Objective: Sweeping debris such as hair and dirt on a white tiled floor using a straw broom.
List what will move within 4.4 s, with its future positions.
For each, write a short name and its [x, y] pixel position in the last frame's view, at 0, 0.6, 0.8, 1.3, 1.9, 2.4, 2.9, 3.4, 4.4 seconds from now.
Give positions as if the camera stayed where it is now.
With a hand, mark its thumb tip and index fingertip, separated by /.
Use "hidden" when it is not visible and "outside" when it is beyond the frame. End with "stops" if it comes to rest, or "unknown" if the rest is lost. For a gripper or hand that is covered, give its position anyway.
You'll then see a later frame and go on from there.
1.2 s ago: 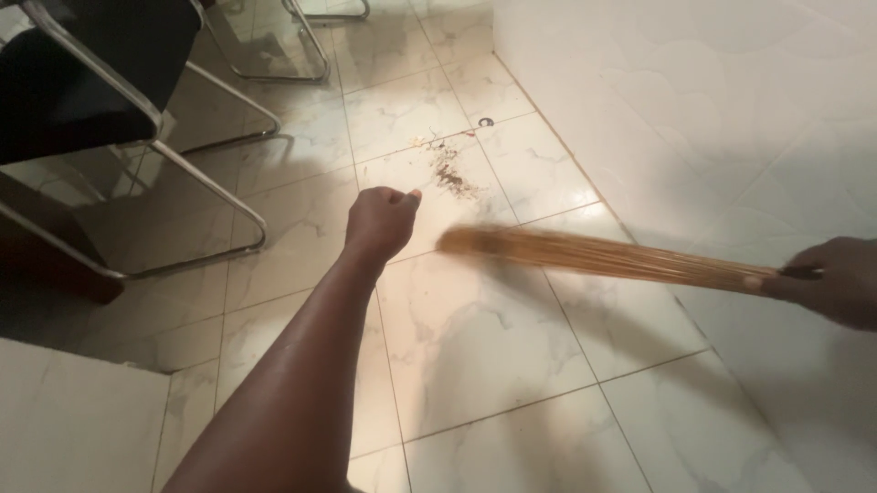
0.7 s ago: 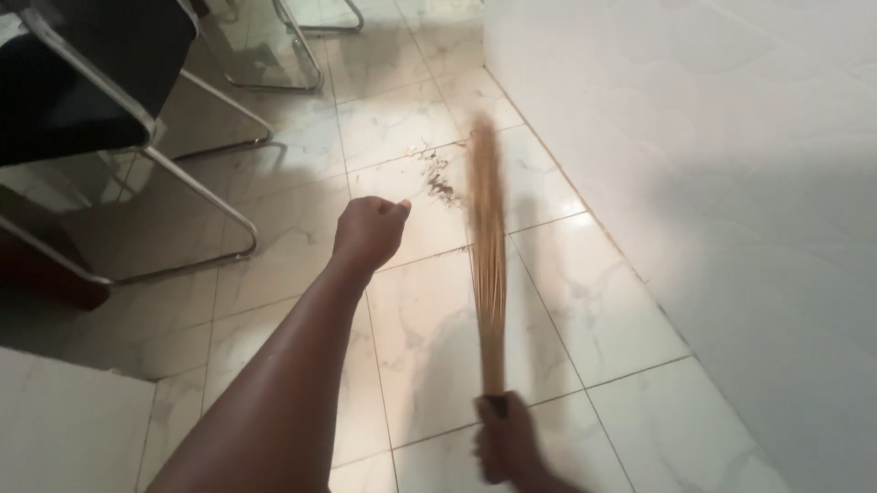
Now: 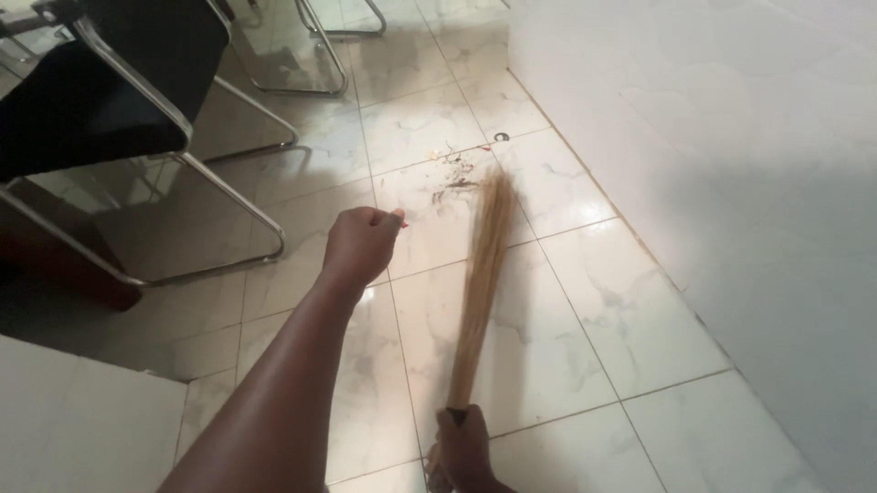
straw hand broom: [476, 308] [484, 286] [539, 264] [531, 241] [467, 264] [381, 294] [461, 250] [522, 265] [537, 274]
right hand: [439, 410]/[447, 418] [474, 378]/[487, 386] [504, 362]/[520, 359] [527, 336]/[539, 310] [532, 345]/[533, 318] [453, 351]/[444, 342] [495, 337]/[498, 320] [615, 344]/[611, 323] [623, 351]/[641, 353]

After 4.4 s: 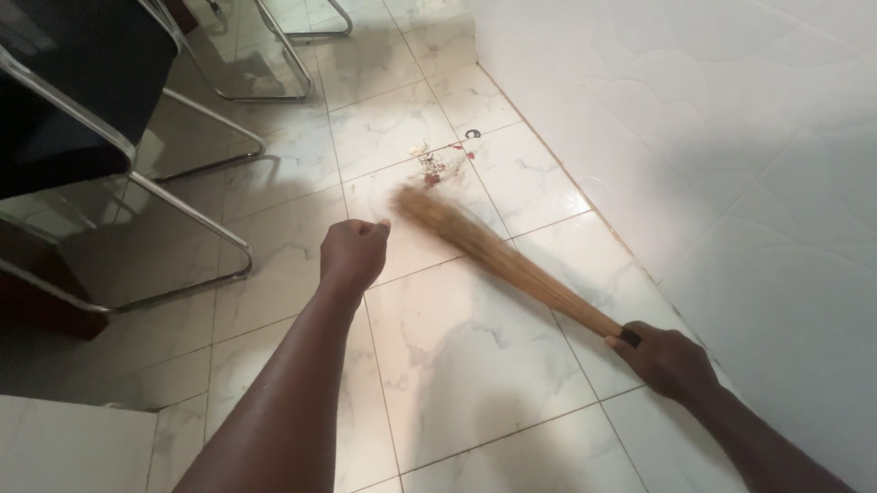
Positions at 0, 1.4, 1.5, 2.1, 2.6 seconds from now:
straw hand broom: [521, 271] [513, 248] [514, 256] [515, 241] [497, 282]
left hand: [387, 223]/[380, 241] [379, 217]/[374, 243] [382, 218]/[376, 246] [398, 221]/[389, 254] [391, 244]/[379, 269]
right hand: [610, 344]/[628, 345] [587, 316]/[603, 318] [602, 320]/[616, 322] [590, 342]/[594, 351] [496, 358]/[490, 384]

